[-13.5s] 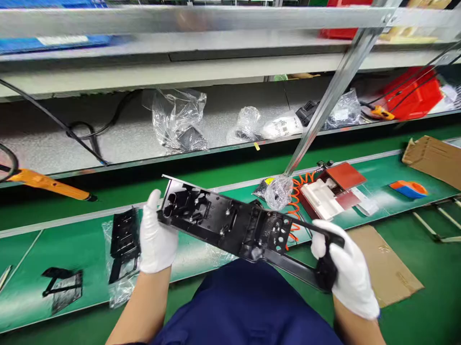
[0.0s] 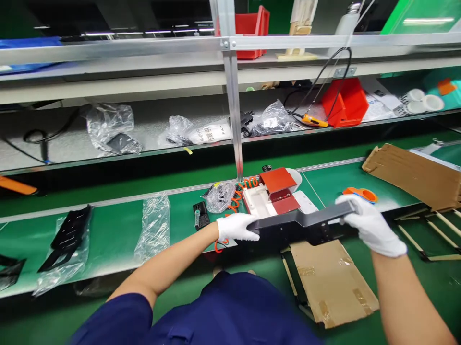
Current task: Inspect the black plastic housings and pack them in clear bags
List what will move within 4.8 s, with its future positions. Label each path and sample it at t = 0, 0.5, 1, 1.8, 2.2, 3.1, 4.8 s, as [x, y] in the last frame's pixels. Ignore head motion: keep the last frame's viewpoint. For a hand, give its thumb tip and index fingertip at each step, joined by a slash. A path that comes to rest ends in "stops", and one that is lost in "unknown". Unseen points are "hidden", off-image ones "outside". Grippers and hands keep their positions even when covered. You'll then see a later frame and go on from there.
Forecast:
long black plastic housing: [301, 226] [148, 191] [5, 224] outside [26, 222] [96, 226] [171, 217]
left hand: [258, 238]/[258, 227] [153, 214]/[161, 210] [23, 257]/[39, 257] outside [15, 238]/[69, 235] [30, 270]/[60, 269] unknown
right hand: [340, 215]/[336, 204] [180, 237]/[191, 206] [71, 253]/[85, 230] [40, 253]/[67, 237] [20, 293]/[61, 283] [159, 227]/[164, 221] [192, 208]/[195, 208]

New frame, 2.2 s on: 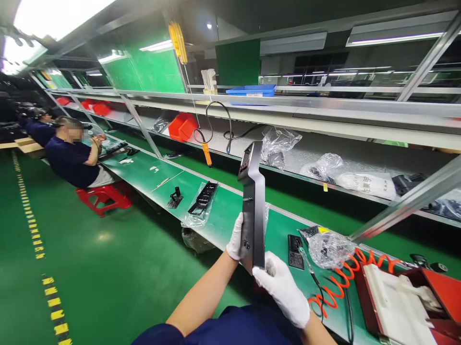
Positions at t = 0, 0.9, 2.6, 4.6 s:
long black plastic housing: [252, 206] [273, 231] [304, 253] [290, 267]
left hand: [242, 212]/[258, 226] [247, 245]/[239, 245] unknown
right hand: [252, 266]/[259, 271] [316, 268]/[309, 259] [343, 266]/[335, 263] unknown

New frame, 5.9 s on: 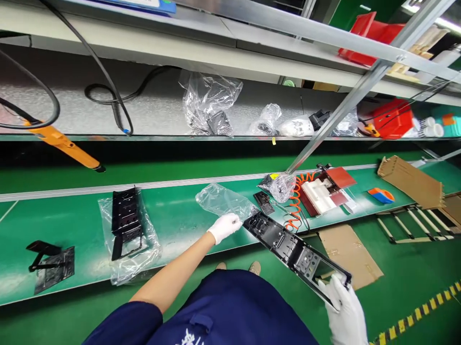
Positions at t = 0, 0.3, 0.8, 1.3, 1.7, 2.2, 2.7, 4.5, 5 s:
long black plastic housing: [294, 252] [292, 253] [288, 254] [282, 250] [285, 248] [299, 247] [280, 252] hidden [275, 246]
clear plastic bag: [225, 202] [215, 207] [219, 205] [213, 206] [207, 205] [209, 206] [201, 213] [178, 202] [180, 204]
left hand: [240, 222]/[234, 228] [238, 221]/[232, 227] [233, 216]/[227, 224] [227, 220]/[220, 229] [225, 222]/[222, 230] [219, 217]/[216, 224] [215, 215]/[213, 223] [210, 207]/[205, 222] [211, 210]/[206, 224]

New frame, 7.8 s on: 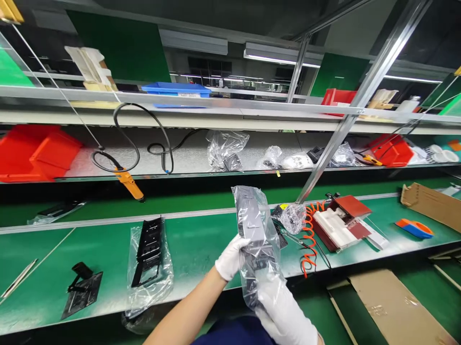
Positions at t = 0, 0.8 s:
long black plastic housing: [256, 244] [393, 260]
clear plastic bag: [256, 244] [398, 266]
left hand: [253, 241]/[253, 229] [409, 277]/[386, 260]

